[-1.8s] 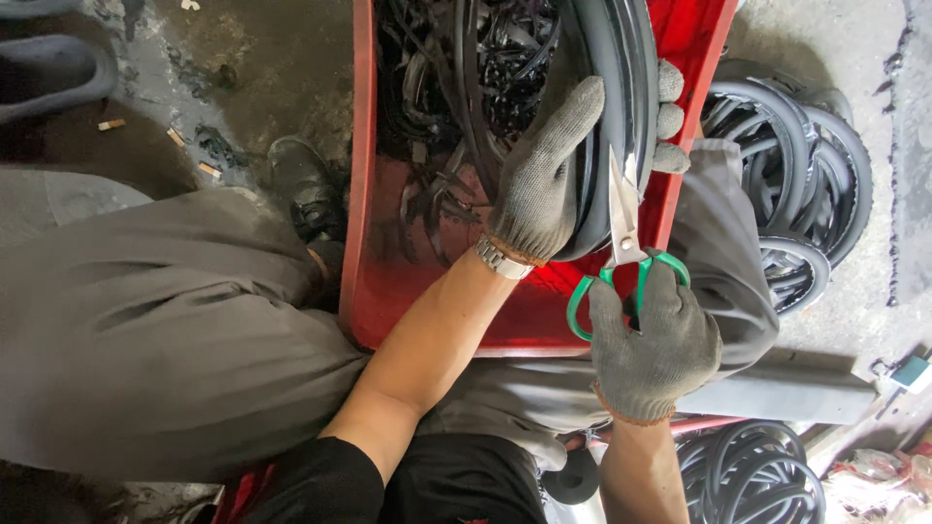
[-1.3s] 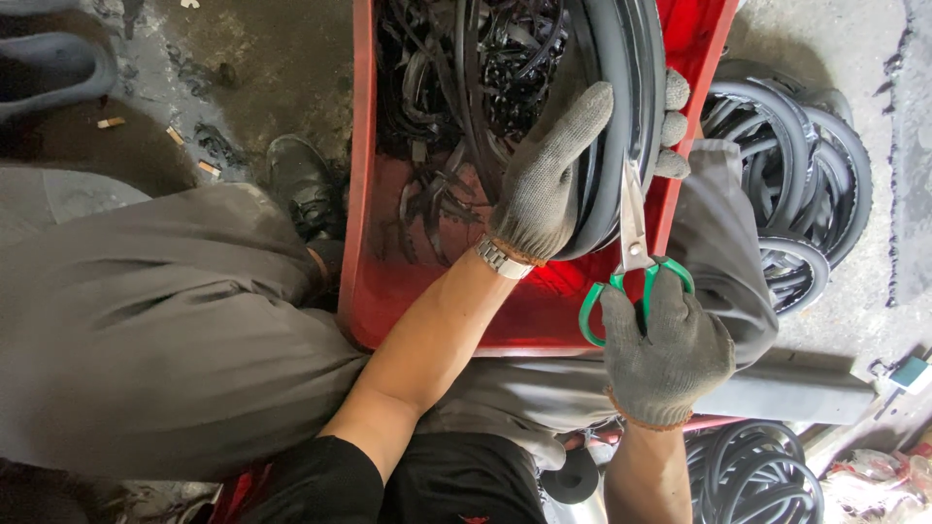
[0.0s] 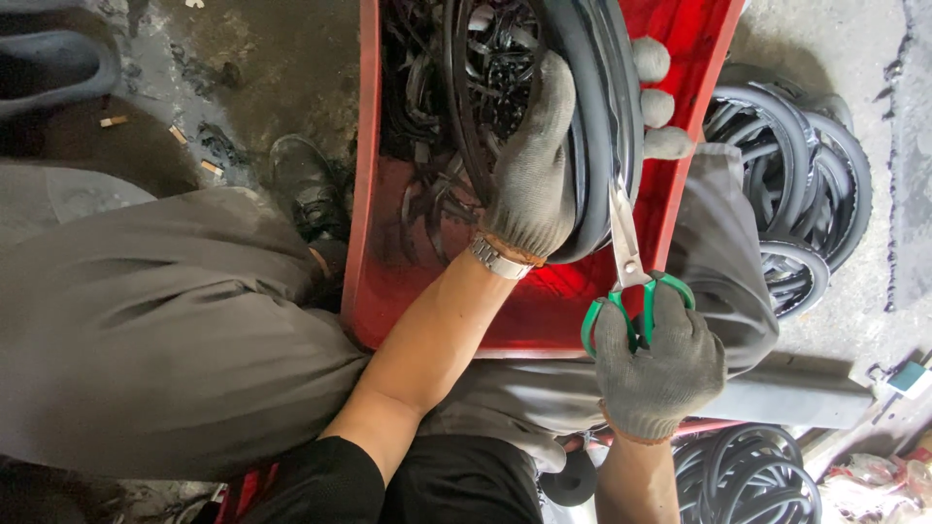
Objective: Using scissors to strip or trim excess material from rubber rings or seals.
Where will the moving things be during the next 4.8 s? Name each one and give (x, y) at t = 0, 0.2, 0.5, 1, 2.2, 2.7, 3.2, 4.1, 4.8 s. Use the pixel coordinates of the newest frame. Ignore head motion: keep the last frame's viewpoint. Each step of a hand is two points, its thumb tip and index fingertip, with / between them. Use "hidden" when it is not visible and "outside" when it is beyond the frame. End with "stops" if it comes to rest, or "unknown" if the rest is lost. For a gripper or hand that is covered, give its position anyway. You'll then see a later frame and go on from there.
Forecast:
green-handled scissors: (629, 268) (627, 264) (629, 258) (631, 254) (636, 244) (647, 244) (672, 258) (664, 254) (619, 278)
bunch of black rubber rings: (565, 105) (567, 102) (576, 108) (578, 107) (577, 105) (573, 83) (586, 80) (582, 81) (553, 119)
left hand: (556, 72)/(614, 59) (557, 66)/(617, 49) (575, 75)/(619, 42) (581, 79)/(612, 45) (593, 87)/(623, 49) (632, 133)/(591, 70) (684, 158)/(631, 82) (627, 119)/(631, 97) (554, 80)/(604, 75)
right hand: (607, 299)/(649, 279) (602, 292)/(642, 281) (604, 287)/(645, 276) (603, 286)/(651, 274) (610, 282)/(662, 266) (632, 276)/(649, 268) (657, 290)/(675, 267) (651, 294)/(664, 271) (592, 314)/(628, 283)

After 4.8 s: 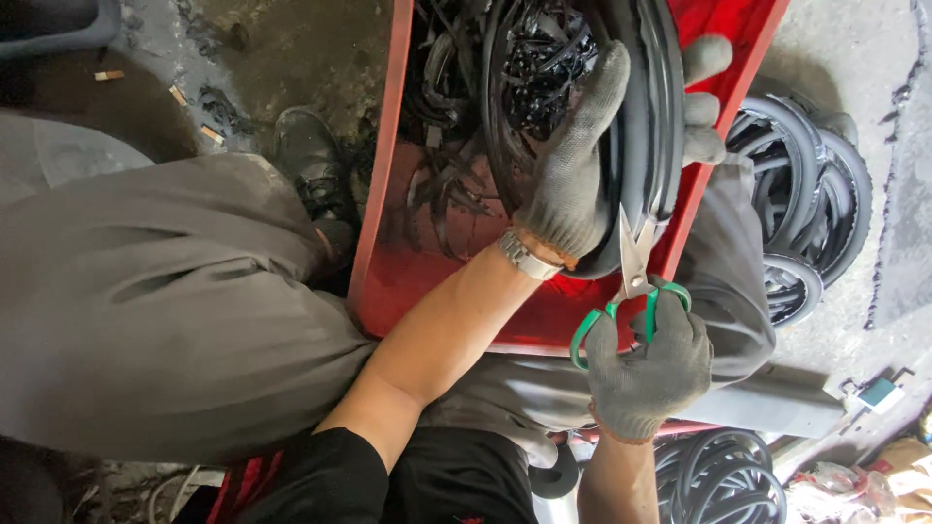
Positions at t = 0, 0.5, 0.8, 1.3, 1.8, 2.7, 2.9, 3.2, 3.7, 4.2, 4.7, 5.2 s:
green-handled scissors: (635, 282) (636, 280) (641, 279) (642, 276) (646, 281) (647, 281) (648, 279) (647, 272) (648, 263) (653, 256) (657, 247) (647, 244)
left hand: (604, 76)/(657, 75) (618, 63)/(679, 68) (638, 68)/(687, 80) (640, 69)/(681, 74) (639, 73)/(681, 70) (639, 85)/(686, 79) (645, 89)/(689, 87) (652, 88)/(702, 92) (651, 94)/(701, 97) (650, 107)/(693, 97) (651, 109)/(683, 84) (620, 94)/(677, 79)
right hand: (604, 316)/(645, 288) (609, 310)/(648, 288) (612, 306)/(649, 280) (614, 303)/(651, 290) (617, 313)/(661, 299) (623, 313)/(661, 288) (619, 310)/(666, 289) (618, 300)/(654, 292) (620, 296)/(662, 284) (622, 291)/(677, 280) (627, 283)/(678, 268) (628, 285)/(662, 270)

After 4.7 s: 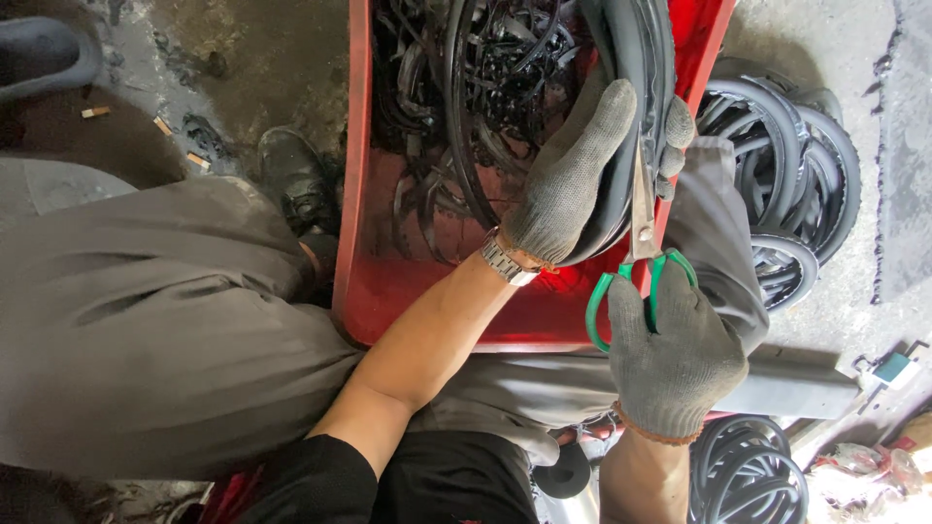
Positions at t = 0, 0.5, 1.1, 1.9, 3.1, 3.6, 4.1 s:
green-handled scissors: (644, 236) (633, 234) (629, 266) (615, 252) (627, 255) (634, 261) (633, 252)
left hand: (622, 96)/(655, 69) (588, 83)/(647, 63) (572, 66)/(607, 20) (573, 70)/(602, 30) (601, 80)/(626, 40) (608, 85)/(640, 59) (619, 93)/(624, 28)
right hand: (616, 275)/(666, 257) (616, 276)/(650, 259) (597, 301)/(636, 280) (589, 283)/(630, 250) (600, 285)/(639, 275) (613, 290)/(645, 268) (601, 282)/(646, 268)

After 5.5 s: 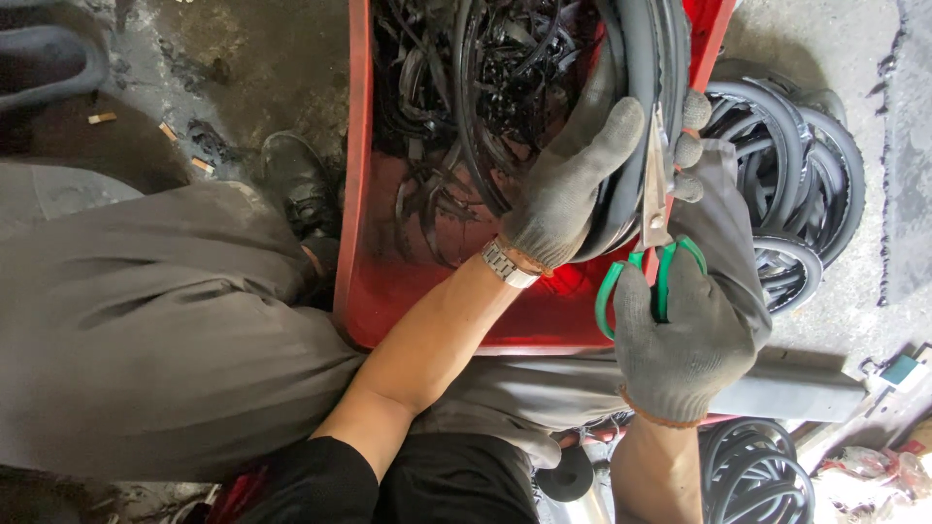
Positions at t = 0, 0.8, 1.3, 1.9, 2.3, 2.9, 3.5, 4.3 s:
green-handled scissors: (655, 223) (650, 227) (663, 235) (630, 250) (650, 277) (618, 280) (598, 263) (607, 256)
bunch of black rubber rings: (590, 108) (593, 106) (603, 108) (601, 109) (574, 108) (556, 86) (553, 95) (551, 101)
left hand: (628, 111)/(640, 43) (618, 110)/(640, 62) (630, 124)/(654, 60) (595, 103)/(650, 98) (584, 89)/(616, 73) (551, 59)/(594, 12) (545, 45)/(585, 26) (548, 51)/(573, 12)
right hand: (630, 263)/(672, 246) (614, 263)/(662, 257) (640, 274)/(670, 274) (617, 291)/(636, 268) (642, 311)/(631, 284) (602, 315)/(625, 293) (570, 293)/(606, 282) (582, 284)/(625, 266)

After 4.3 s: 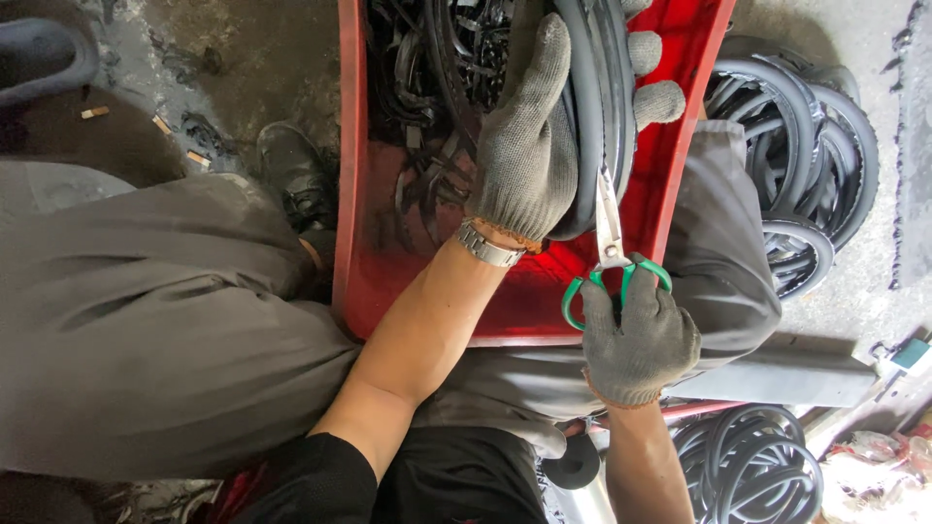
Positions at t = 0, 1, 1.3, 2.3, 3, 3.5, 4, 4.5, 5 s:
green-handled scissors: (612, 250) (618, 242) (621, 237) (626, 228) (654, 213) (694, 243) (625, 238) (630, 237) (640, 243)
bunch of black rubber rings: (550, 93) (547, 96) (550, 95) (558, 96) (574, 96) (595, 99) (576, 94) (581, 95) (573, 95)
left hand: (546, 42)/(571, 1) (550, 48)/(568, 8) (558, 57)/(571, 5) (571, 64)/(577, 8) (593, 78)/(601, 25) (585, 68)/(627, 39) (578, 69)/(606, 52) (581, 69)/(618, 49) (574, 68)/(612, 53)
right hand: (586, 280)/(630, 260) (593, 276)/(638, 253) (595, 271)/(644, 253) (600, 266)/(650, 248) (637, 251)/(661, 247) (672, 291)/(678, 282) (591, 273)/(644, 241) (597, 269)/(650, 248) (612, 275)/(653, 271)

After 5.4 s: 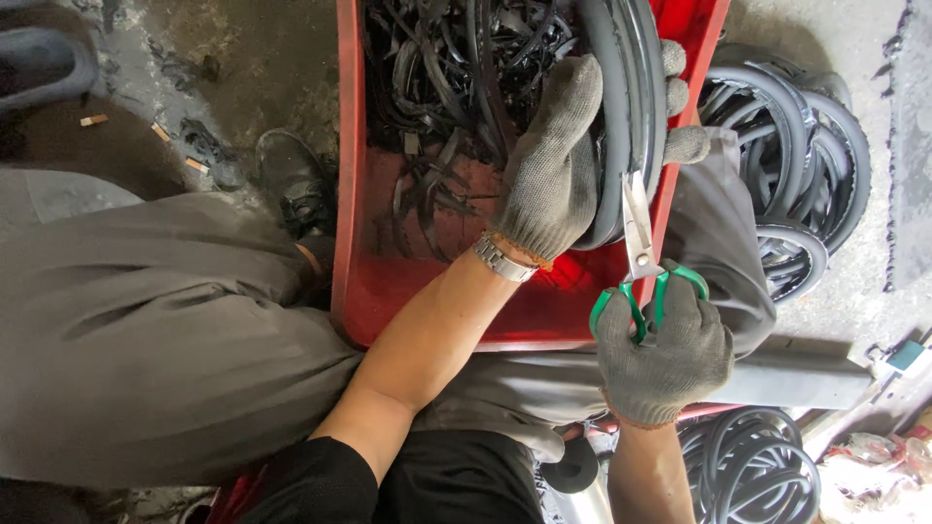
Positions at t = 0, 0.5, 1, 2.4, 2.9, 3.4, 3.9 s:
green-handled scissors: (642, 259) (604, 290) (644, 266) (638, 249) (643, 248) stops
left hand: (577, 77)/(621, 69) (575, 70)/(623, 59) (567, 71)/(607, 56) (589, 92)/(623, 74) (587, 86)/(601, 91) (598, 91)/(613, 96) (602, 95)/(622, 95)
right hand: (618, 288)/(653, 289) (598, 303)/(647, 294) (611, 294)/(665, 291) (604, 284)/(658, 273) (617, 281)/(659, 261) (610, 277)/(655, 256) (610, 272)/(661, 262)

